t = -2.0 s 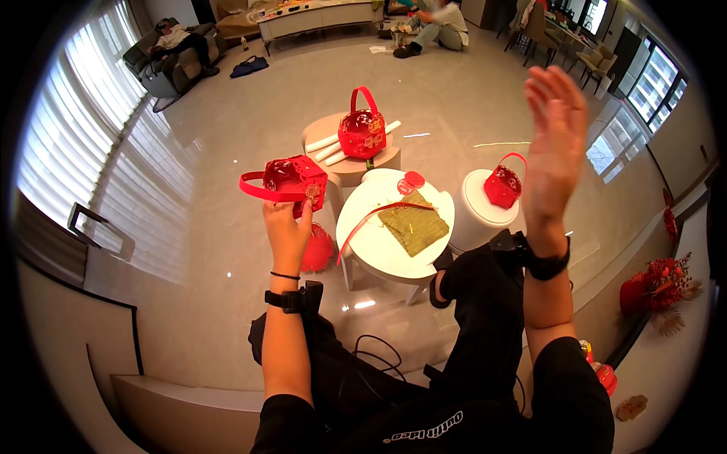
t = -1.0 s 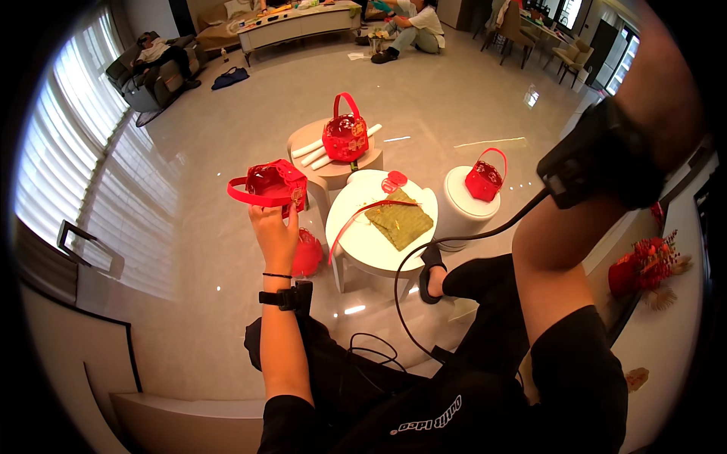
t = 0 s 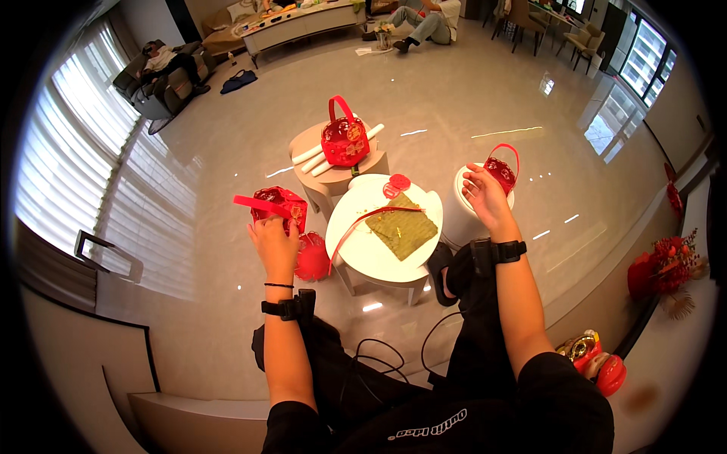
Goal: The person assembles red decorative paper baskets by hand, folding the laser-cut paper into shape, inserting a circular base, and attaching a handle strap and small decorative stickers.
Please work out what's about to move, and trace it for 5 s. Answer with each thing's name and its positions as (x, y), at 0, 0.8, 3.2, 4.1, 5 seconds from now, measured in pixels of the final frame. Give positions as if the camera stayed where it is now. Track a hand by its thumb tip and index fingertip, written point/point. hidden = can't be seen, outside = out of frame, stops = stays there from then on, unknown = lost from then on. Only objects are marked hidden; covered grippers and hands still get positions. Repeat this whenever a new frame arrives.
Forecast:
red paper basket with handle and gold bow: (279, 211) (283, 213) (423, 186) (378, 233) (377, 235)
right hand: (475, 172)/(469, 166) (472, 172)/(464, 167) (446, 183)/(447, 177) (399, 225)/(391, 204) unknown

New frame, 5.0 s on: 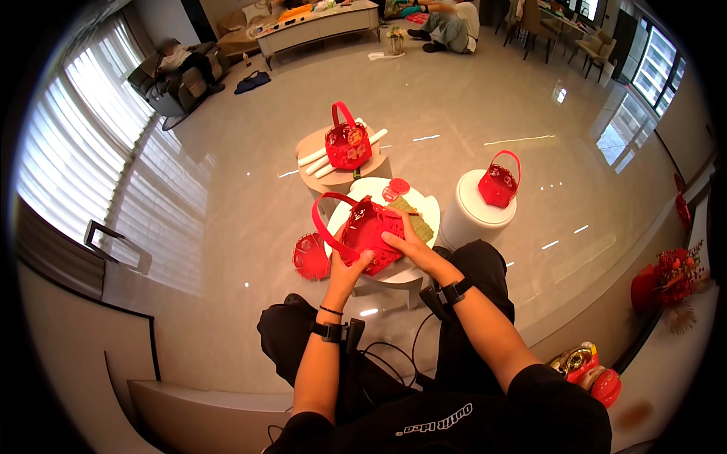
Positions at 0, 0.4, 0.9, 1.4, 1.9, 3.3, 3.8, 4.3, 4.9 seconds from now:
red paper basket with handle and gold bow: (373, 236) (371, 236) (370, 236) (369, 236) (369, 235) (352, 233) (351, 238) (354, 235) (348, 208)
left hand: (372, 253)/(349, 225) (370, 254)/(348, 227) (369, 254)/(347, 226) (369, 255)/(346, 227) (369, 254)/(347, 227) (349, 250)/(324, 228) (349, 256)/(326, 232) (356, 253)/(329, 227) (328, 224)/(325, 202)

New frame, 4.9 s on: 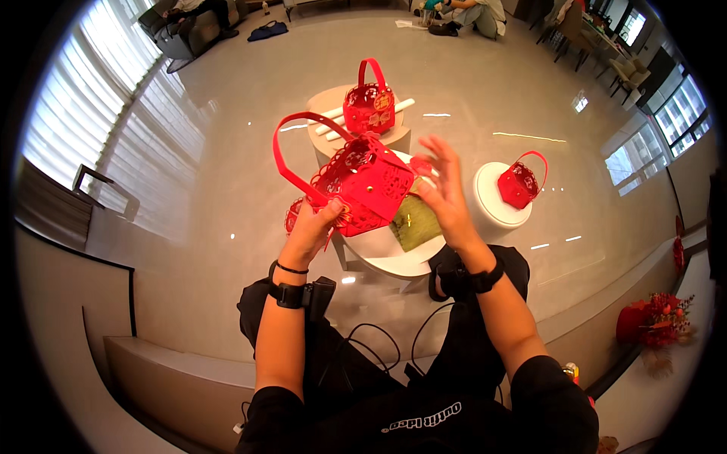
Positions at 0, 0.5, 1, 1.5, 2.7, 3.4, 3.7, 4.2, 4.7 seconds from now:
red paper basket with handle and gold bow: (363, 185) (357, 194) (370, 201) (359, 216) (344, 178) (286, 167) (312, 204) (323, 260) (335, 199)
left hand: (339, 202)/(335, 173) (330, 202)/(335, 163) (369, 232)/(342, 166) (335, 191)/(343, 184) (315, 183)/(303, 165) (226, 186)/(259, 155) (278, 193)/(302, 174) (296, 201)/(301, 193) (302, 207)/(307, 192)
right hand: (423, 187)/(438, 139) (394, 183)/(384, 153) (385, 202)/(387, 153) (376, 198)/(366, 177) (361, 203)/(370, 161) (387, 168)/(382, 151) (359, 197)/(357, 167) (366, 230)/(341, 222) (377, 198)/(345, 202)

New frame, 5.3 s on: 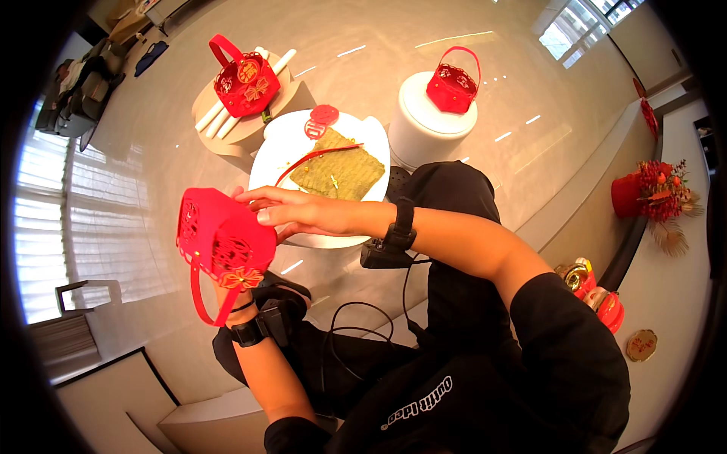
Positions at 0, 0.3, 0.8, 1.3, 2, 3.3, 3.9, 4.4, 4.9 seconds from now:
red paper basket with handle and gold bow: (226, 237) (223, 243) (205, 217) (215, 244) (203, 245) (174, 215) (191, 207) (217, 193) (253, 154)
round red and gold sticker: (325, 115) (325, 115) (325, 115) (325, 115) (325, 115) hidden (290, 176) (318, 176) (318, 176)
left hand: (209, 238)/(222, 216) (204, 243)/(214, 221) (191, 230)/(198, 213) (201, 257)/(201, 237) (189, 260)/(191, 237) (158, 237)/(161, 218) (172, 225)/(175, 208) (194, 211)/(204, 192) (210, 210)/(214, 173)
right hand: (262, 216)/(240, 202) (264, 223)/(247, 210) (283, 253)/(278, 256) (277, 264)/(267, 263) (302, 185)/(295, 183) (304, 170)/(287, 163) (308, 165)/(300, 165) (306, 178)/(279, 145) (287, 128)/(275, 111)

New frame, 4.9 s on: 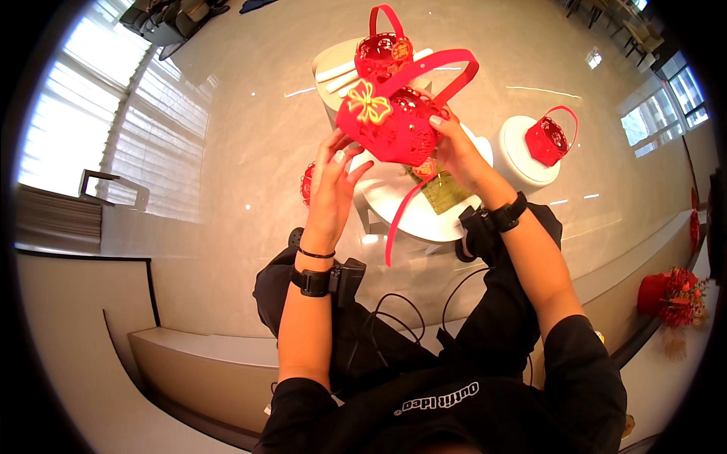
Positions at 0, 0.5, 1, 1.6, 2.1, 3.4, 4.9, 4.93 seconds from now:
red paper basket with handle and gold bow: (392, 123) (418, 159) (330, 113) (326, 123) (334, 143) (328, 113) (351, 159) (358, 158)
left hand: (338, 151)/(343, 122) (380, 189)/(378, 148) (324, 157)/(317, 149) (317, 149)/(314, 145) (324, 152)/(309, 145) (346, 162)/(343, 149) (298, 160)/(354, 133) (308, 161)/(360, 138)
right hand: (432, 115)/(417, 96) (433, 123)/(417, 107) (431, 120)/(425, 105) (425, 169)/(425, 152) (424, 166)/(426, 156) (407, 151)/(394, 116) (399, 176)/(391, 160) (395, 172)/(386, 156)

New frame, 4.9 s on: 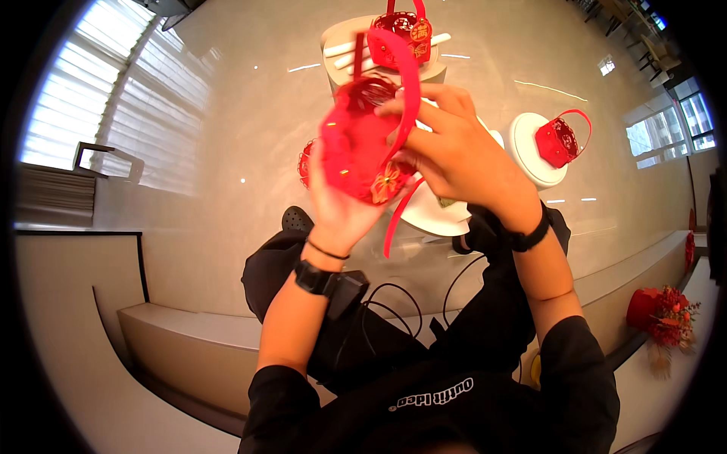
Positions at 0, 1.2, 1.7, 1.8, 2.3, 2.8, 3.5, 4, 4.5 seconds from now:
red paper basket with handle and gold bow: (367, 141) (371, 128) (419, 67) (401, 56) (365, 89) (391, 80) (422, 107) (420, 112) (419, 114)
left hand: (311, 139)/(369, 118) (311, 122)/(356, 101) (341, 112)/(353, 114) (359, 101)/(381, 118) (357, 114)/(369, 120) (375, 120)/(379, 121) (383, 133)/(386, 146) (381, 138)/(381, 153) (383, 145)/(382, 161)
right hand: (407, 159)/(399, 141) (451, 163)/(422, 144) (440, 123)/(432, 110) (435, 118)/(427, 115) (405, 134)/(396, 114) (399, 125)/(390, 104) (407, 145)/(399, 139) (406, 151)/(402, 148) (408, 157)/(406, 155)

